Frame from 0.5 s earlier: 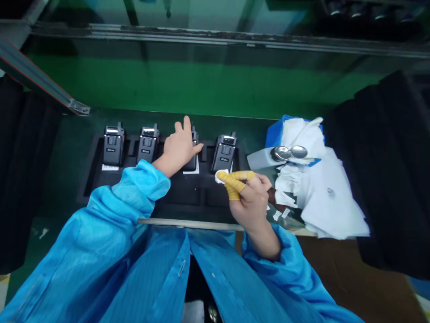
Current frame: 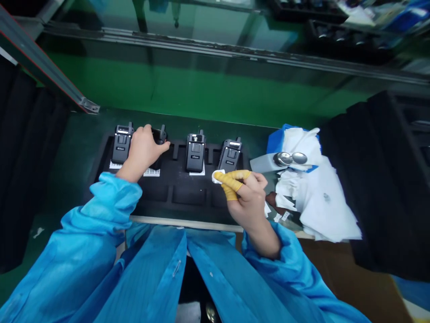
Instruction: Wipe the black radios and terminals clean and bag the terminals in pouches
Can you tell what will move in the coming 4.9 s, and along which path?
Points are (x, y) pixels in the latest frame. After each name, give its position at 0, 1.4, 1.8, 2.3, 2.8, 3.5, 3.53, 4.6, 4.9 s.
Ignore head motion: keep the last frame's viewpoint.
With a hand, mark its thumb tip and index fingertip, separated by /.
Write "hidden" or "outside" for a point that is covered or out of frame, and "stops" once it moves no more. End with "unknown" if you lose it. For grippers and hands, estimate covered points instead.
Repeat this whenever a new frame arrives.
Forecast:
black handheld radio: (122, 145) (122, 145) (122, 145) (122, 145) (122, 145) (126, 139) (124, 140) (124, 166) (124, 168)
black handheld radio: (157, 141) (163, 176) (166, 174) (161, 176) (162, 142) (155, 146) stops
small white wipe: (218, 177) (162, 165) (169, 169) (160, 170) (186, 165) (178, 167) (176, 165) (130, 156) (122, 158)
left hand: (166, 144)/(154, 132) (164, 184)/(166, 159) (164, 183)/(165, 158) (161, 184)/(165, 159) (168, 148)/(156, 135) (133, 148)/(116, 125) (133, 150)/(117, 127) (126, 176)/(125, 152) (131, 174)/(127, 151)
right hand: (227, 182)/(215, 178) (168, 169)/(165, 179) (178, 173)/(171, 180) (172, 173)/(156, 178) (197, 172)/(179, 165) (190, 171)/(171, 164) (187, 169)/(168, 163) (141, 156)/(128, 160) (129, 161)/(131, 170)

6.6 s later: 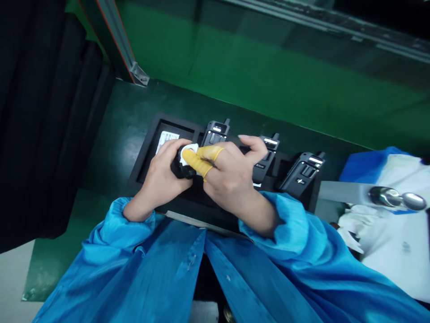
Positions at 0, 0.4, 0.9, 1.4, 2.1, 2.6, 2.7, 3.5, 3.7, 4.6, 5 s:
black handheld radio: (181, 164) (181, 162) (180, 160) (178, 145) (175, 125) stops
small white wipe: (188, 153) (204, 151) (192, 159) (278, 214) (298, 206) (312, 212) (380, 212) (322, 160) (311, 154) (321, 167) (310, 155)
right hand: (200, 161)/(183, 163) (218, 157)/(199, 157) (211, 164)/(188, 163) (281, 222)/(271, 212) (299, 210)/(293, 201) (318, 219)/(311, 205) (367, 220)/(358, 202) (329, 168)/(308, 166) (321, 162)/(298, 166) (332, 176)/(307, 178) (318, 161)/(295, 161)

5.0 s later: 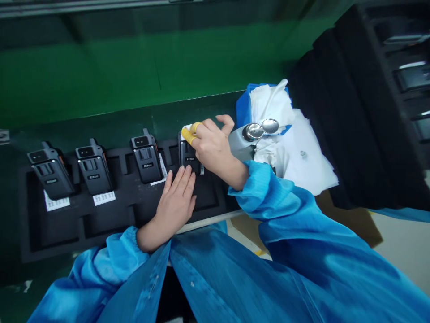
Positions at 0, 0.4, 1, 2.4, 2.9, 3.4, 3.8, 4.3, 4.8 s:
small white wipe: (187, 132) (190, 137) (204, 127) (192, 157) (205, 171) (199, 179) (199, 179) (187, 156) (194, 176)
right hand: (190, 135)/(185, 141) (196, 139)/(194, 148) (210, 133)/(203, 138) (195, 163)/(192, 168) (213, 174)/(206, 178) (209, 182)/(202, 182) (208, 179)/(200, 181) (192, 163)/(188, 165) (208, 181)/(197, 177)

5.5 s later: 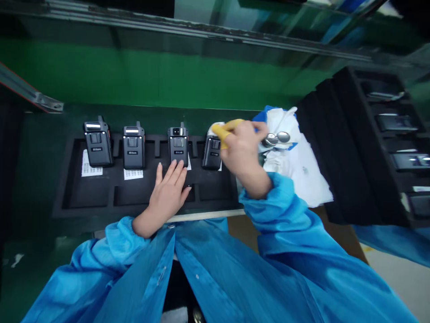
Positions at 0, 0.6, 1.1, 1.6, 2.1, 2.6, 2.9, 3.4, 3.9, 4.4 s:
small white wipe: (216, 128) (180, 132) (195, 134) (178, 134) (185, 129) (187, 136) (195, 141) (186, 153) (192, 155) (276, 140)
right hand: (227, 137)/(216, 134) (184, 134)/(180, 141) (202, 136)/(194, 142) (182, 137)/(178, 145) (191, 133)/(185, 137) (195, 142)/(186, 142) (203, 147)/(195, 148) (188, 157)/(184, 158) (199, 158)/(192, 159) (277, 140)/(273, 150)

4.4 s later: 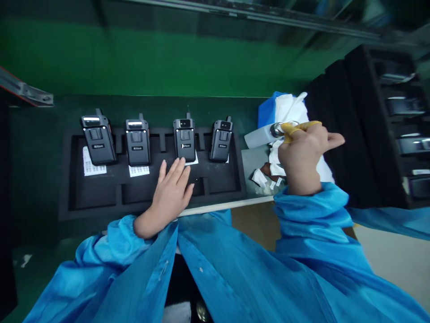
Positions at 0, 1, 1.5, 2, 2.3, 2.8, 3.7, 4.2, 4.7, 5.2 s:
small white wipe: (283, 128) (146, 125) (131, 127) (132, 124) (146, 123) (146, 128) (162, 131) (147, 150) (161, 120) (101, 120)
left hand: (189, 182)/(189, 167) (149, 179)/(150, 163) (150, 179)/(149, 160) (150, 179)/(148, 159) (150, 178)/(148, 161) (148, 178)/(149, 164) (147, 181)/(147, 165) (148, 182)/(148, 167) (142, 183)/(142, 166) (116, 177)/(113, 160)
right hand: (285, 128)/(279, 138) (148, 129)/(148, 138) (136, 133)/(132, 137) (137, 129)/(134, 137) (150, 129)/(150, 137) (148, 131)/(152, 139) (165, 136)/(164, 144) (148, 153)/(153, 159) (166, 131)/(160, 129) (103, 124)/(111, 132)

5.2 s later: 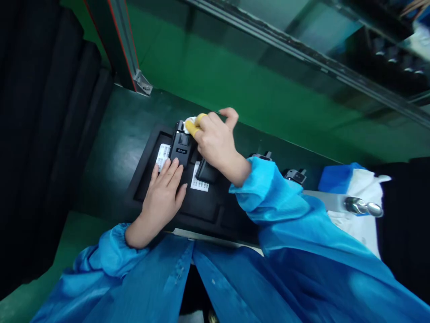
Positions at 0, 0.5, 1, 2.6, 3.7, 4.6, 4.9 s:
small white wipe: (189, 124) (195, 130) (195, 125) (341, 176) (367, 224) (301, 177) (293, 171)
left hand: (183, 183)/(186, 166) (182, 182)/(186, 167) (183, 182)/(185, 167) (182, 183)/(187, 170) (282, 236)/(289, 233) (278, 226)/(287, 214) (279, 226)/(286, 214)
right hand: (193, 129)/(188, 136) (201, 134)/(193, 138) (198, 130)/(194, 138) (349, 188)/(326, 169) (368, 236)/(351, 221) (310, 186)/(290, 188) (304, 181)/(286, 184)

